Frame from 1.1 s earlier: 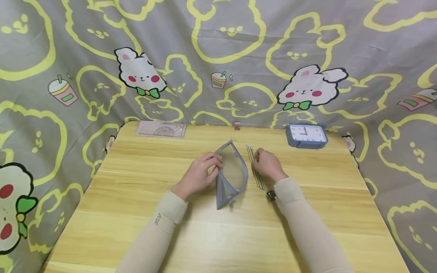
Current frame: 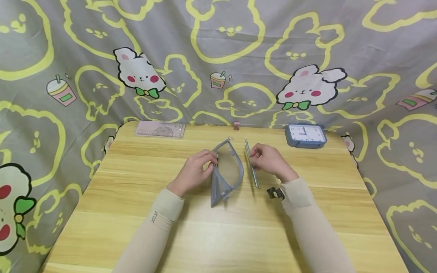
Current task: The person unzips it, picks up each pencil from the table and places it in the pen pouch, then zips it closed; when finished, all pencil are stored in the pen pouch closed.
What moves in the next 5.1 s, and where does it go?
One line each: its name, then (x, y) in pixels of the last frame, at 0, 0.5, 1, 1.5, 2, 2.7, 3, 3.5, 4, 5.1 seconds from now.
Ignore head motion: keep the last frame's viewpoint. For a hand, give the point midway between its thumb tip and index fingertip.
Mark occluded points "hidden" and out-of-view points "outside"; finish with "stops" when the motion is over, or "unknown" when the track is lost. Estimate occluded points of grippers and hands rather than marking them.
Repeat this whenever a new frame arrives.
teal pencil: (253, 164) (238, 173) (234, 169) hidden hidden hidden hidden hidden hidden hidden
yellow pencil: (254, 169) (254, 169) (254, 169) (254, 169) (254, 169) (250, 169) (249, 167) (247, 172) (235, 171) hidden
right hand: (252, 161) (237, 170) (232, 165) (241, 158) (254, 162) (254, 165) (254, 166) (244, 165) (232, 166) (251, 156)

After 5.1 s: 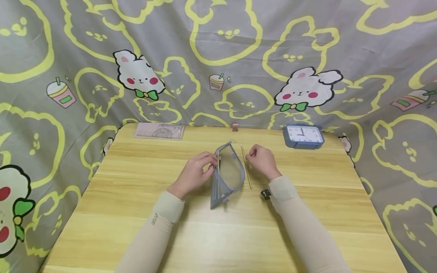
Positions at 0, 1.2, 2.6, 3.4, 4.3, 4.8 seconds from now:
gray mesh zipper pen pouch: (225, 176) (223, 179) (224, 180) (230, 165) (245, 167) (244, 170)
yellow pencil: (247, 168) (233, 172) hidden hidden hidden hidden
right hand: (249, 157) (233, 168) (230, 170) (253, 173) (277, 169) (277, 167)

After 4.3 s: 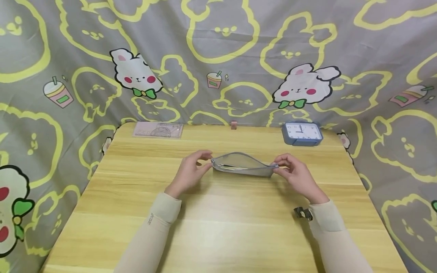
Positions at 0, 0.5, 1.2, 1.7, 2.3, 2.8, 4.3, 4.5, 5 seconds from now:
gray mesh zipper pen pouch: (244, 165) (242, 168) (242, 169) (241, 171) (241, 169) (241, 162) (233, 162) (235, 164) (232, 162)
left hand: (211, 160) (209, 165) (207, 163) (207, 163) (207, 163) (208, 162) (202, 160) stops
right hand: (275, 166) (276, 164) (276, 167) (275, 166) (274, 164) (224, 172) (268, 162) (271, 163) (269, 160)

